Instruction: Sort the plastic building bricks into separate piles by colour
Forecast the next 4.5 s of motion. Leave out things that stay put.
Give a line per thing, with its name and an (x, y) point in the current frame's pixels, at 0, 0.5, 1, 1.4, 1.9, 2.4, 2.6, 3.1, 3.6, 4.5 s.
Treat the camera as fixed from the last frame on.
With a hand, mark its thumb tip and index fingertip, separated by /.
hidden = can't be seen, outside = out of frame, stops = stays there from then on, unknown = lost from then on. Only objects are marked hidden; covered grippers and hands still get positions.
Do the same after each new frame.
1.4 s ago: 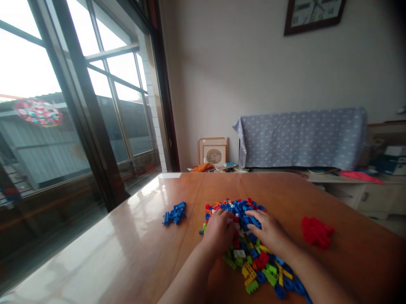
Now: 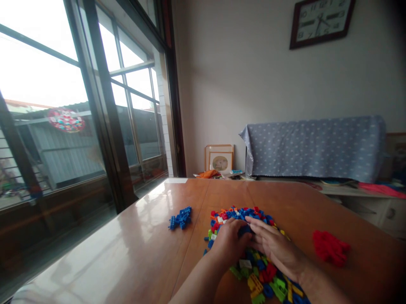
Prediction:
blue building brick: (244, 229) (216, 215) (199, 212) (187, 210) stops
left hand: (249, 237)/(251, 227) (213, 218)/(215, 213) unknown
right hand: (253, 226)/(246, 217) (258, 221)/(250, 218) (258, 222)/(250, 223) (259, 222)/(252, 223) (259, 223)/(252, 224) (261, 222)/(254, 222) (262, 222)/(255, 223) (263, 221)/(257, 221) (255, 231)/(256, 219) (267, 238)/(260, 233)

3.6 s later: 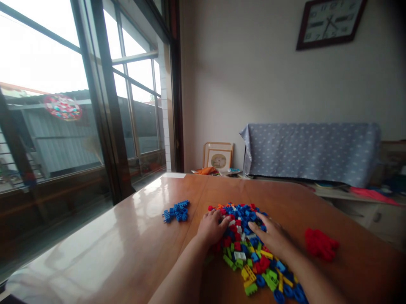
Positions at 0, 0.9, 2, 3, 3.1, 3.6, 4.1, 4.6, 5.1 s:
red building brick: hidden (235, 224) (229, 216) (247, 222) (248, 222) (314, 228) hidden hidden hidden
left hand: (229, 218)/(226, 217) (236, 229)/(234, 225) (230, 213)/(228, 215) (249, 224)/(247, 234) (249, 224)/(246, 233) (233, 215)/(232, 221) (224, 209)/(224, 209) (242, 237)/(232, 212) (234, 231)/(235, 228)
right hand: (251, 225)/(253, 215) (262, 233)/(256, 228) (254, 225)/(250, 218) (251, 228)/(244, 223) (254, 225)/(247, 222) (316, 220)/(313, 216) unknown

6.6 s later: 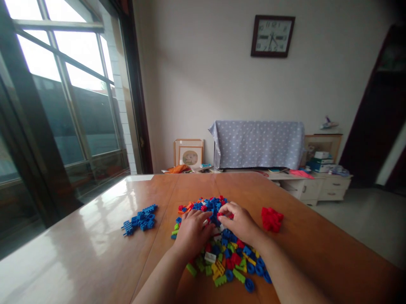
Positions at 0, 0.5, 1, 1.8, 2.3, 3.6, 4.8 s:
red building brick: hidden hidden (207, 231) (205, 222) (211, 219) hidden hidden
left hand: (213, 225)/(215, 216) (203, 216)/(204, 214) (193, 215)/(195, 211) (201, 224)/(205, 227) (210, 218)/(212, 219) (195, 213)/(195, 213) (213, 232)/(202, 216)

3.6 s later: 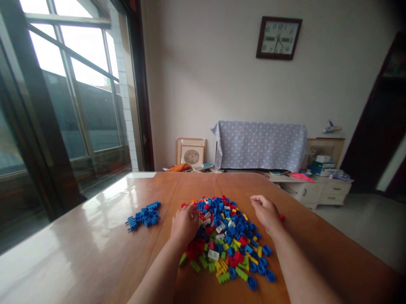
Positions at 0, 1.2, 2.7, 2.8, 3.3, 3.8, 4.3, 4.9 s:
red building brick: hidden hidden (208, 225) (208, 225) (208, 225) (208, 225) (206, 215) (215, 224)
left hand: (199, 211)/(199, 211) (216, 229)/(205, 215) (215, 233)/(195, 207) (214, 232)/(194, 208) (215, 230)/(192, 210) (215, 233)/(192, 209) (211, 236)/(197, 208) (206, 236)/(202, 211)
right hand: (254, 201)/(252, 198) (207, 193)/(214, 192) (203, 199)/(202, 198) (199, 196)/(200, 197) (189, 209)/(193, 207) (200, 210)/(201, 211) (210, 214)/(208, 213) (224, 224)/(221, 223)

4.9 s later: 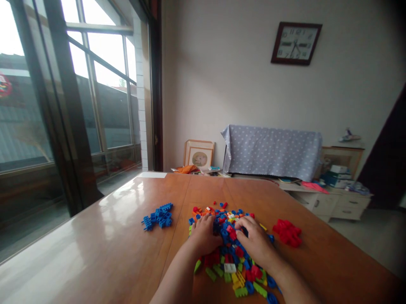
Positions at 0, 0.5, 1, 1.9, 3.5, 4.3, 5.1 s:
red building brick: (231, 231) (233, 233) (233, 234) (287, 224) hidden hidden hidden
small red building brick: hidden hidden hidden hidden (287, 223) (317, 241) (317, 241)
left hand: (222, 243)/(216, 217) (220, 234)/(226, 220) (214, 224)/(221, 218) (227, 227)/(230, 229) (230, 220)/(231, 221) (228, 220)/(228, 217) (235, 237)/(233, 221)
right hand: (241, 232)/(238, 231) (238, 236)/(234, 227) (240, 242)/(234, 232) (290, 220)/(290, 215) (286, 217)/(283, 212) (260, 215)/(257, 205) (274, 217)/(271, 212)

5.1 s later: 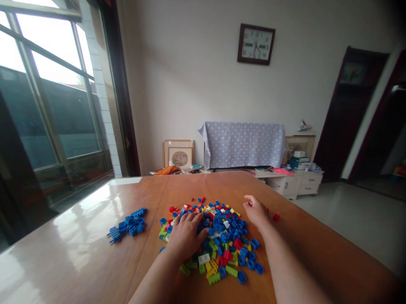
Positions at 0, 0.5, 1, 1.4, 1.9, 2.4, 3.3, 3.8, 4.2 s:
left hand: (207, 230)/(206, 215) (198, 224)/(197, 215) (196, 223)/(196, 215) (190, 217)/(188, 210) (204, 237)/(202, 216) (199, 227)/(197, 215) (190, 209)/(193, 206) unknown

